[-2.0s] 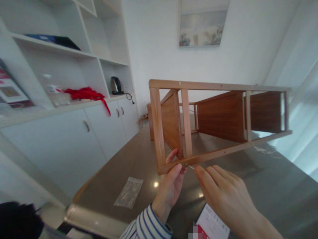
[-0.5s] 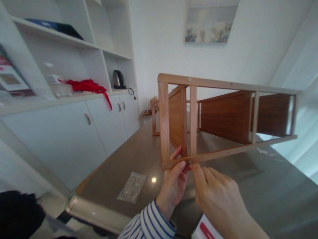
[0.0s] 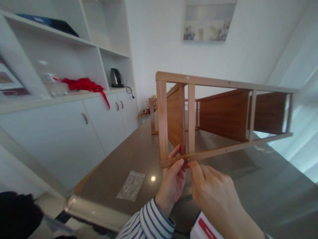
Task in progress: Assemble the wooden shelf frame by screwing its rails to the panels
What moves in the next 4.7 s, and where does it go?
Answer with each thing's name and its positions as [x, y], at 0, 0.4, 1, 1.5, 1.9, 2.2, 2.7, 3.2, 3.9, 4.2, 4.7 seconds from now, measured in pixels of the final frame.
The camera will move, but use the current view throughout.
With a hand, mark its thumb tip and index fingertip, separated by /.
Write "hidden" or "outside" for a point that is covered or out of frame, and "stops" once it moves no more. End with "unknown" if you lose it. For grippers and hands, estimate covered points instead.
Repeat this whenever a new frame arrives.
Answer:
wooden three-tier shelf: [219, 116] [220, 116] [221, 116] [222, 117] [223, 116] [223, 116] [223, 117] [223, 117] [222, 117] [221, 118] [224, 121]
metal hex key: [189, 163] [190, 163] [192, 164] [192, 165] [204, 170] [218, 171] [235, 173] [245, 170] [253, 140] [253, 142] [255, 146]
left hand: [182, 161]/[175, 146] [183, 160]/[178, 147] [184, 161]/[180, 148] [183, 161]/[179, 148] [183, 160]/[178, 148] [182, 159]/[178, 148] [180, 156]/[176, 147] [183, 155]/[176, 147] [176, 151]/[171, 147] [172, 149]/[167, 146] [196, 149]/[195, 151]
right hand: [202, 175]/[193, 173] [201, 175]/[195, 176] [201, 175]/[196, 176] [200, 176]/[196, 179] [208, 176]/[206, 183] [219, 176]/[217, 179] [235, 178]/[233, 181] [245, 175]/[241, 177] [253, 145]/[246, 144] [251, 146]/[245, 145] [253, 150]/[245, 148]

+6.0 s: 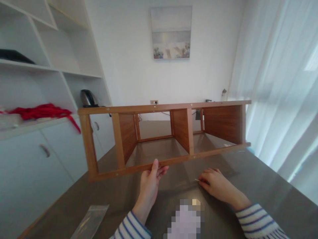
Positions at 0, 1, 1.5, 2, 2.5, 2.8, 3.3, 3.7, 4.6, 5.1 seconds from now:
wooden three-tier shelf: [179, 130] [178, 130] [176, 124] [172, 116] [175, 119] [174, 123] [173, 126] [172, 126] [174, 127] [172, 112]
left hand: [159, 161]/[160, 166] [155, 161]/[157, 166] [156, 164]/[161, 164] [157, 152]/[156, 155] [156, 152]/[155, 155] [158, 156]/[155, 158] [156, 160]/[154, 160] [156, 160]/[153, 160] [156, 160]/[152, 160] [159, 146]/[149, 144]
right hand: [200, 182]/[201, 185] [195, 157]/[194, 140] [193, 148]/[186, 142] [189, 134]/[186, 133] [191, 115]/[187, 112] [181, 101]/[180, 100] [175, 96]/[175, 96] [172, 94]/[173, 86] [172, 139]/[172, 138] [170, 126]/[169, 126]

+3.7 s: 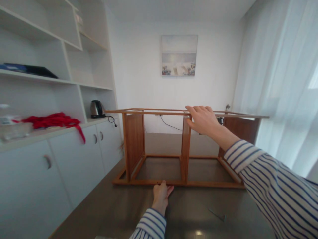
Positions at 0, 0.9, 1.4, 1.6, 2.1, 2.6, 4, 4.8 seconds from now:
wooden three-tier shelf: [185, 146] [185, 146] [185, 132] [186, 127] [186, 123] [177, 126] [199, 117] [201, 122]
left hand: [165, 180]/[162, 181] [166, 181]/[162, 181] [172, 168]/[160, 164] unknown
right hand: [189, 117]/[190, 109] [184, 159]/[183, 158] [183, 146]/[182, 145] [183, 141]/[181, 141] [187, 133]/[185, 134] [239, 123]/[243, 117] [243, 156]/[240, 160] [239, 166]/[237, 172]

